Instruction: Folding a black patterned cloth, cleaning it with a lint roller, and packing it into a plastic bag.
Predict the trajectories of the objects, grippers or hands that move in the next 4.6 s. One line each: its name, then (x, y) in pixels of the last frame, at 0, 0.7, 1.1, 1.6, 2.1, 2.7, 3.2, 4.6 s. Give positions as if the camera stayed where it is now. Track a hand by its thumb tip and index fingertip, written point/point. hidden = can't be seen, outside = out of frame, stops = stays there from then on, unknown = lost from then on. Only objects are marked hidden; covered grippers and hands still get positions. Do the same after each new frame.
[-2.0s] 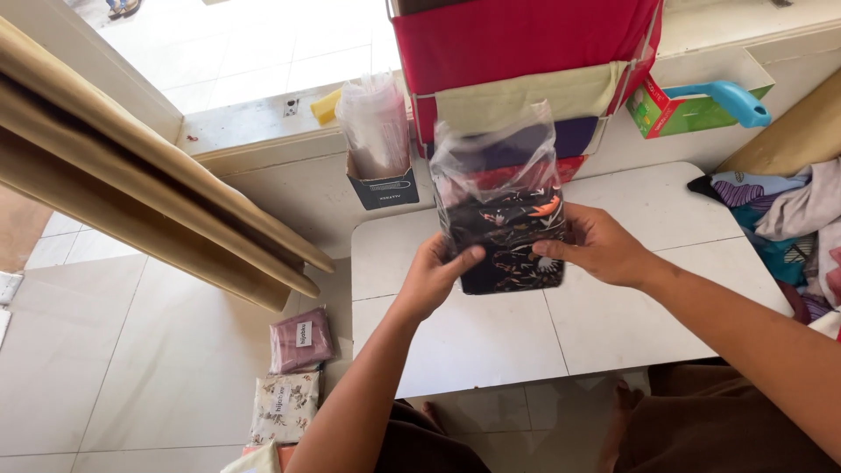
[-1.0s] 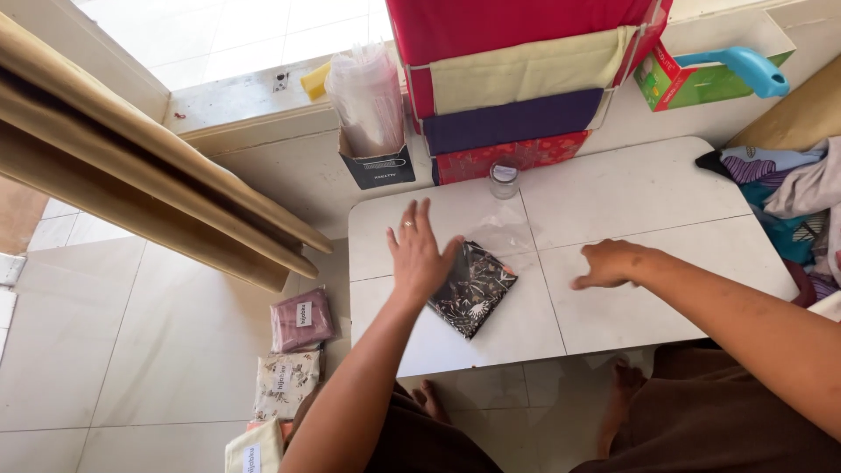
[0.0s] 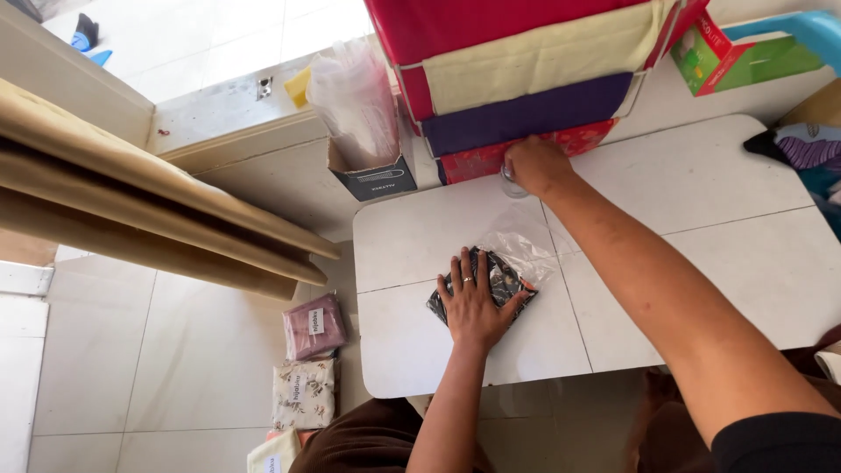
black patterned cloth in clear plastic bag: (489, 281) (489, 281) (489, 281) (489, 281) (489, 281) (479, 300) (480, 299) (484, 288)
white hijabku paper label: (513, 174) (510, 175) (511, 177) (529, 159) (594, 256) (556, 259) (554, 258) (513, 264)
left hand: (530, 293)/(481, 255) (527, 291)/(479, 255) (525, 294)/(478, 256) (521, 306)/(485, 260) (472, 316)/(458, 277) (439, 320)/(426, 285) (423, 320)/(411, 286) (435, 319)/(423, 290)
right hand: (514, 173)/(513, 175) (514, 171)/(513, 165) (519, 172)/(515, 170) (542, 154)/(544, 145) (600, 251)/(592, 230) (555, 244)/(553, 238) (542, 256)/(542, 239) (515, 279)/(514, 251)

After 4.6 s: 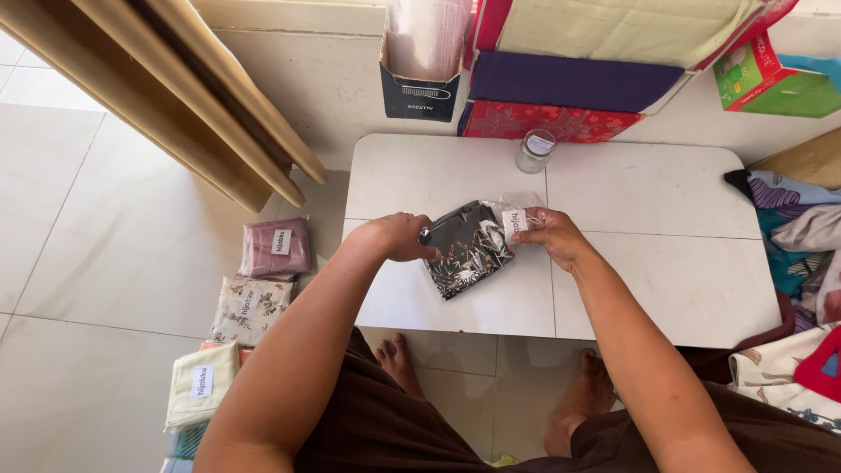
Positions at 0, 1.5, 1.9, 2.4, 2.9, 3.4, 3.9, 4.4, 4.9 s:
black patterned cloth in clear plastic bag: (469, 247) (473, 245) (472, 245) (472, 248) (470, 247) (486, 261) (484, 259) (481, 266) (507, 222)
white hijabku paper label: (515, 225) (504, 227) (498, 238) (482, 244) (474, 247) (492, 257) (494, 268) (495, 280) (518, 263)
left hand: (437, 255)/(427, 227) (459, 277)/(460, 226) (458, 278)/(459, 223) (456, 279)/(459, 222) (455, 279)/(462, 220) (483, 274)/(479, 218) (485, 249)/(461, 228) (498, 270)/(473, 248) (502, 241)/(500, 227)
right hand: (512, 240)/(515, 215) (509, 238)/(511, 222) (505, 243)/(505, 227) (496, 243)/(495, 232) (485, 250)/(486, 240) (492, 257)/(497, 248) (495, 258)/(498, 248) (501, 270)/(498, 261) (581, 220)/(571, 193)

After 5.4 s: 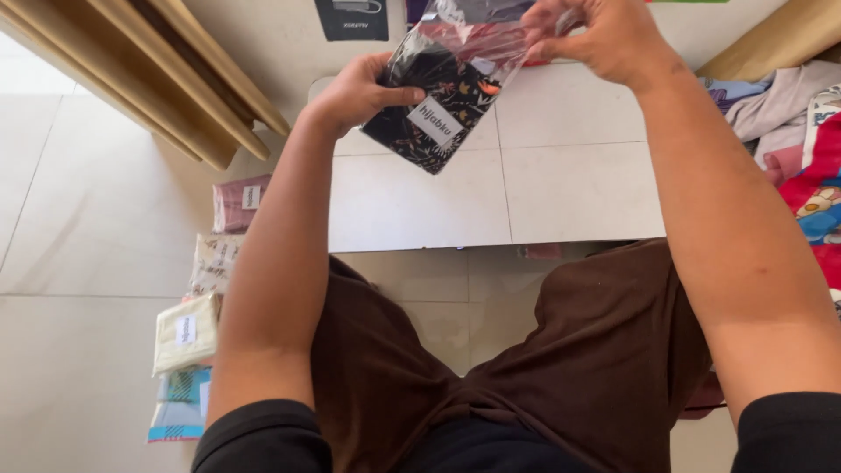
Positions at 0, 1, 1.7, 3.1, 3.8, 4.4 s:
black patterned cloth in clear plastic bag: (435, 99) (471, 56) (482, 51) (482, 102) (485, 126) (487, 129)
white hijabku paper label: (435, 121) (481, 77) (496, 71) (487, 123) (488, 148) (494, 140)
left hand: (422, 99)/(423, 82) (453, 58)/(447, 41) (452, 7)/(465, 3) (448, 74)/(450, 76) (447, 100)/(439, 86) (470, 109)/(460, 89)
right hand: (529, 50)/(529, 23) (516, 42)/(510, 17) (534, 13)/(525, 15) (521, 84)/(518, 78) (525, 116)/(529, 89) (518, 154)/(519, 113)

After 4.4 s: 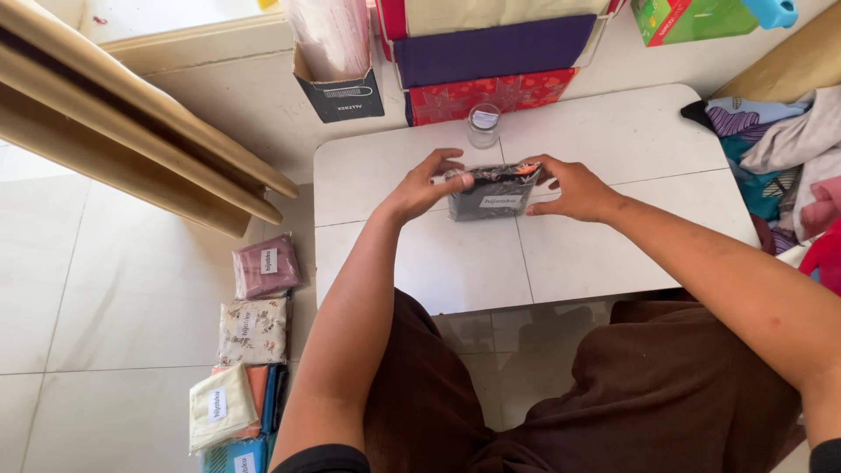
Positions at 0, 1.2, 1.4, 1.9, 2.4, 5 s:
black patterned cloth in clear plastic bag: (491, 192) (485, 215) (484, 212) (482, 211) (483, 210) (247, 336)
white hijabku paper label: (501, 202) (495, 212) (491, 212) (490, 211) (491, 210) (246, 329)
left hand: (471, 180)/(460, 153) (496, 223)/(482, 181) (497, 236)/(484, 184) (504, 238)/(484, 186) (500, 236)/(483, 188) (249, 353)/(211, 375)
right hand: (528, 214)/(524, 168) (482, 223)/(493, 179) (477, 237)/(489, 183) stops

